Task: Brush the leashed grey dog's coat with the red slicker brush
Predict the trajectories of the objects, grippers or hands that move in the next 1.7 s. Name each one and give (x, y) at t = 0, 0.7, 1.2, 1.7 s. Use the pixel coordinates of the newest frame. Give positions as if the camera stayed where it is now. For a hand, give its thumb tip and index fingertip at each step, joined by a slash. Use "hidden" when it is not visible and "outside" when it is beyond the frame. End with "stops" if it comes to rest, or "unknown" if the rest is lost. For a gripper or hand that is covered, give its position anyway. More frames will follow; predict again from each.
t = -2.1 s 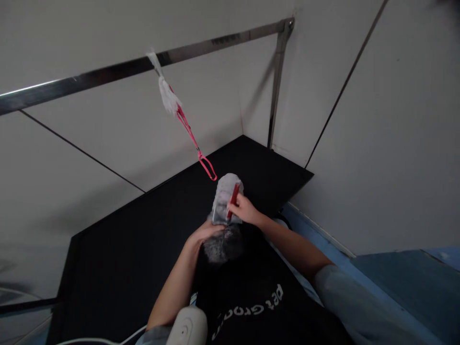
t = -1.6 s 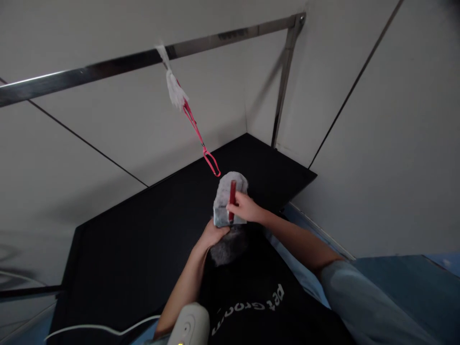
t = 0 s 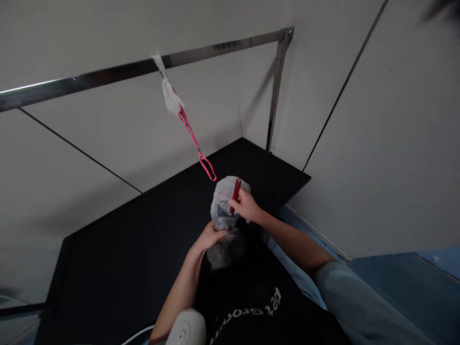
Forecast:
red slicker brush: (233, 204) (234, 193) (235, 197) (244, 203)
right hand: (231, 200)/(233, 197) (229, 197)/(232, 195) (232, 199)/(235, 197) (246, 197)/(250, 197)

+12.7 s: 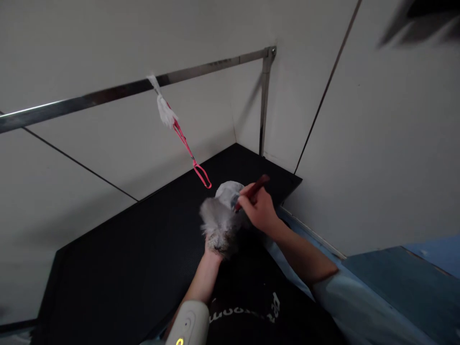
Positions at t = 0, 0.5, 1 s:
red slicker brush: (243, 197) (246, 198) (264, 190)
small grey dog: (222, 217) (222, 210) (221, 204)
right hand: (233, 203)/(235, 200) (235, 206)/(236, 203) (256, 191)/(257, 189)

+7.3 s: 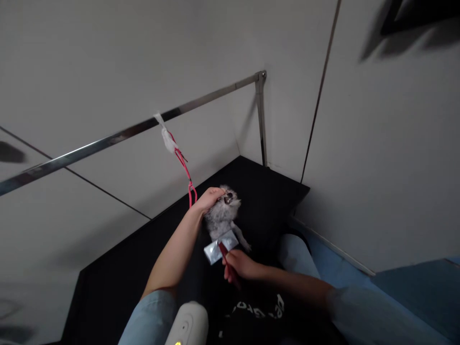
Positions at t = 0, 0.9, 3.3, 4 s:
red slicker brush: (224, 255) (231, 246) (233, 233) (235, 256)
left hand: (228, 189)/(223, 197) (228, 184)/(226, 192) (220, 192)/(226, 197) (217, 195)/(223, 198)
right hand: (220, 242)/(223, 250) (224, 241)/(227, 250) (229, 237)/(229, 242) (236, 246)/(236, 256)

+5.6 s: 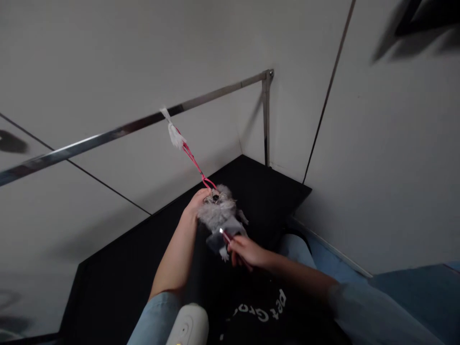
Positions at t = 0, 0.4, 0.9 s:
red slicker brush: (229, 241) (231, 246) (231, 222)

